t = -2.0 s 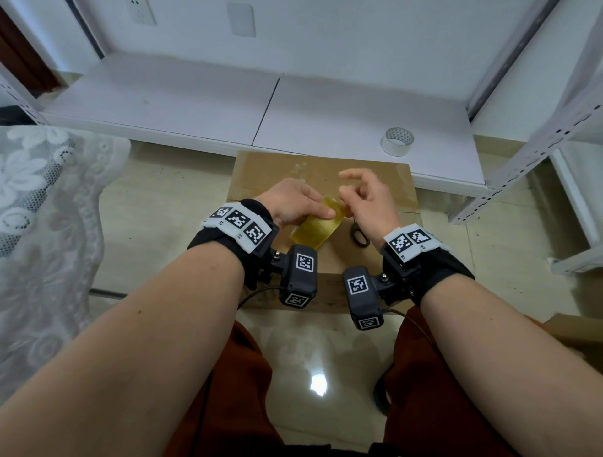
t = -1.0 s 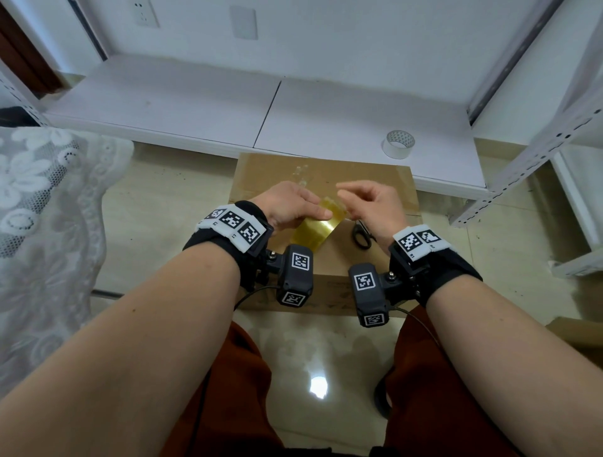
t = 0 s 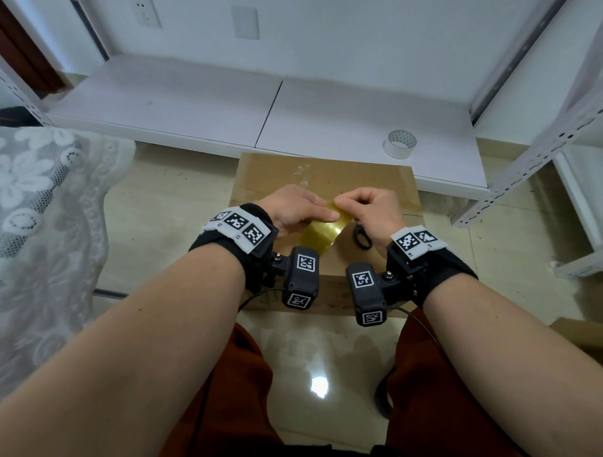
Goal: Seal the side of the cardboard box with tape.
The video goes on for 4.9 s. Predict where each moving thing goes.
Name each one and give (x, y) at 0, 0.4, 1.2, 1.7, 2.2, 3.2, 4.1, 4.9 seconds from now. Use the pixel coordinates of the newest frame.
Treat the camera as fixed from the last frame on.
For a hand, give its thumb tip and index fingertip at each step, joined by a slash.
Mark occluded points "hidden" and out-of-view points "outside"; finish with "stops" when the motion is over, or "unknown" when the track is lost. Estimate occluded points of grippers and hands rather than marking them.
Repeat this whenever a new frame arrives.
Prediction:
yellowish packing tape roll: (325, 227) (326, 224) (331, 225) (326, 230) (326, 229) (330, 223) (313, 215) (318, 223)
left hand: (337, 221)/(338, 216) (336, 216)/(334, 214) (331, 217)/(333, 214) (332, 221)/(331, 219) (334, 223)/(332, 221) (331, 211)/(330, 211) (326, 215)/(320, 202) (328, 231)/(323, 214)
right hand: (335, 201)/(336, 201) (338, 199)/(338, 200) (348, 193)/(349, 195) (345, 202)/(346, 203) (349, 191)/(355, 192) (360, 194)/(362, 194) (341, 253)/(343, 251) (338, 191)/(334, 199)

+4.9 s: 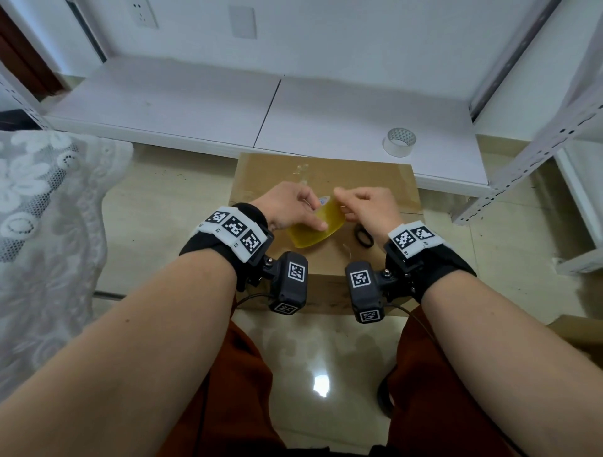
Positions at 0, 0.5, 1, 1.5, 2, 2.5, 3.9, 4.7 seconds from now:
yellowish packing tape roll: (318, 223) (318, 223) (317, 224) (317, 218) (315, 215) (318, 214) (313, 224) (361, 222)
left hand: (328, 231)/(322, 214) (329, 228)/(323, 212) (330, 229)/(323, 214) (327, 222)/(322, 211) (327, 212)/(322, 205) (332, 208)/(323, 199) (332, 211)/(327, 192) (376, 194)/(373, 178)
right hand: (337, 190)/(333, 199) (338, 197)/(338, 199) (337, 200)/(337, 200) (339, 196)/(337, 195) (340, 191)/(341, 193) (348, 185)/(347, 187) (348, 179)/(347, 182) (379, 180)/(377, 182)

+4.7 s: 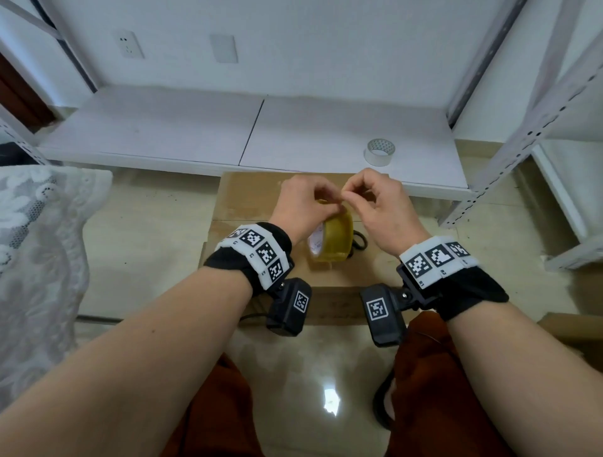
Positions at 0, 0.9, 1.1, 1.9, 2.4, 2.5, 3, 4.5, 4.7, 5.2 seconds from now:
yellowish packing tape roll: (331, 234) (410, 208) (417, 200) (412, 179) (413, 184) (411, 180) (408, 188) (406, 186) (407, 186) (401, 186)
left hand: (344, 206)/(340, 191) (391, 156)/(396, 171) (404, 161)/(398, 169) (400, 163)/(391, 165) (396, 164)/(387, 167) (393, 163)/(385, 166) (393, 168)/(384, 170) (382, 170)/(377, 180) (379, 176)/(379, 166) (377, 221)/(382, 179)
right hand: (343, 193)/(342, 195) (409, 182)/(392, 198) (408, 172)/(397, 192) (403, 161)/(396, 180) (404, 164)/(399, 183) (403, 164)/(397, 183) (401, 164)/(393, 180) (399, 159)/(395, 179) (402, 157)/(399, 185) (395, 159)/(389, 184)

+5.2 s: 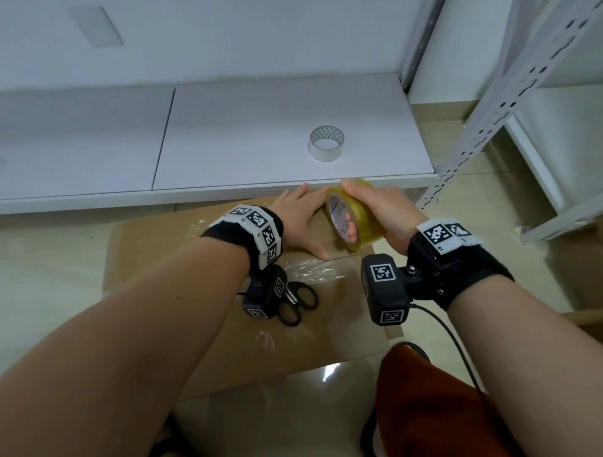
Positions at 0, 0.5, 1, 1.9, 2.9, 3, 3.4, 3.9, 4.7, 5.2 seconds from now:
yellowish packing tape roll: (352, 215) (353, 224) (357, 231) (358, 234) (359, 244) (360, 245) (362, 249) (368, 258) (372, 269) (366, 270)
left hand: (331, 256)/(330, 192) (330, 258)/(333, 191) (329, 259)/(333, 191) (331, 259)/(343, 205) (334, 277)/(344, 211) (334, 277)/(343, 211) (333, 276)/(344, 208) (334, 276)/(344, 206) (336, 278)/(351, 220) (336, 277)/(344, 226)
right hand: (337, 181)/(337, 211) (337, 187)/(340, 217) (340, 193)/(342, 229) (342, 197)/(341, 231) (342, 205)/(346, 242) (342, 205)/(345, 242) (343, 211)/(341, 242) (350, 217)/(351, 253) (350, 228)/(354, 263) (340, 236)/(343, 271)

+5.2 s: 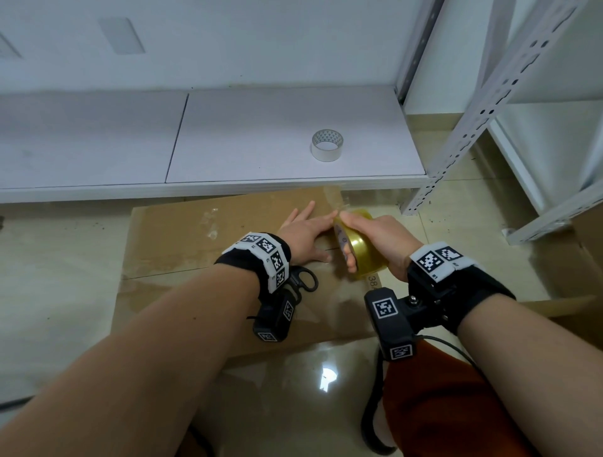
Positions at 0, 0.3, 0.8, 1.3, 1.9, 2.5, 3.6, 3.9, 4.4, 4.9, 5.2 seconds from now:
yellowish packing tape roll: (359, 244) (359, 247) (361, 253) (367, 263) (373, 269) (377, 273) (371, 283) (372, 287) (375, 290) (378, 293) (380, 297)
left hand: (333, 258)/(341, 214) (338, 269)/(340, 215) (338, 269)/(343, 215) (338, 268)/(341, 213) (339, 267)/(340, 212) (338, 268)/(346, 223) (345, 298)/(350, 234) stops
right hand: (337, 214)/(339, 246) (337, 214)/(340, 246) (339, 216)/(343, 250) (341, 225)/(349, 257) (345, 233)/(354, 266) (352, 236)/(353, 269) (351, 243)/(351, 274) (352, 245)/(354, 278) (353, 248)/(355, 280) (353, 253)/(358, 287) (354, 256)/(360, 289)

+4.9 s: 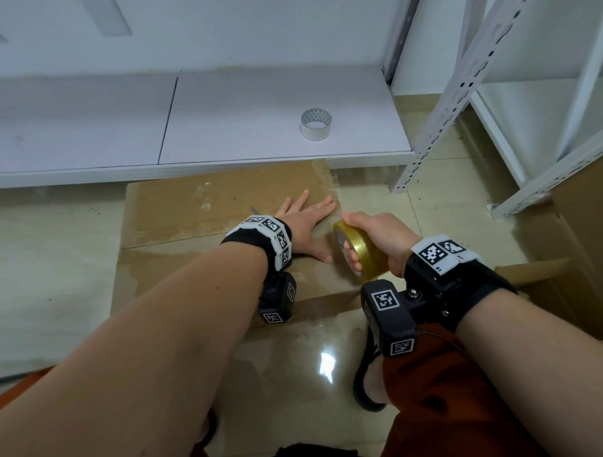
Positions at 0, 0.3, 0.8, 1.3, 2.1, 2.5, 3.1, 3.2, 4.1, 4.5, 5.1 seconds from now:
left hand: (334, 261)/(336, 201) (334, 261)/(336, 201) (334, 262)/(336, 200) (335, 264)/(341, 213) (343, 300)/(340, 223) (335, 303)/(338, 221) (335, 281)/(337, 203) (335, 280)/(337, 201) (334, 280)/(335, 202) (334, 280)/(337, 202) (335, 278)/(343, 207)

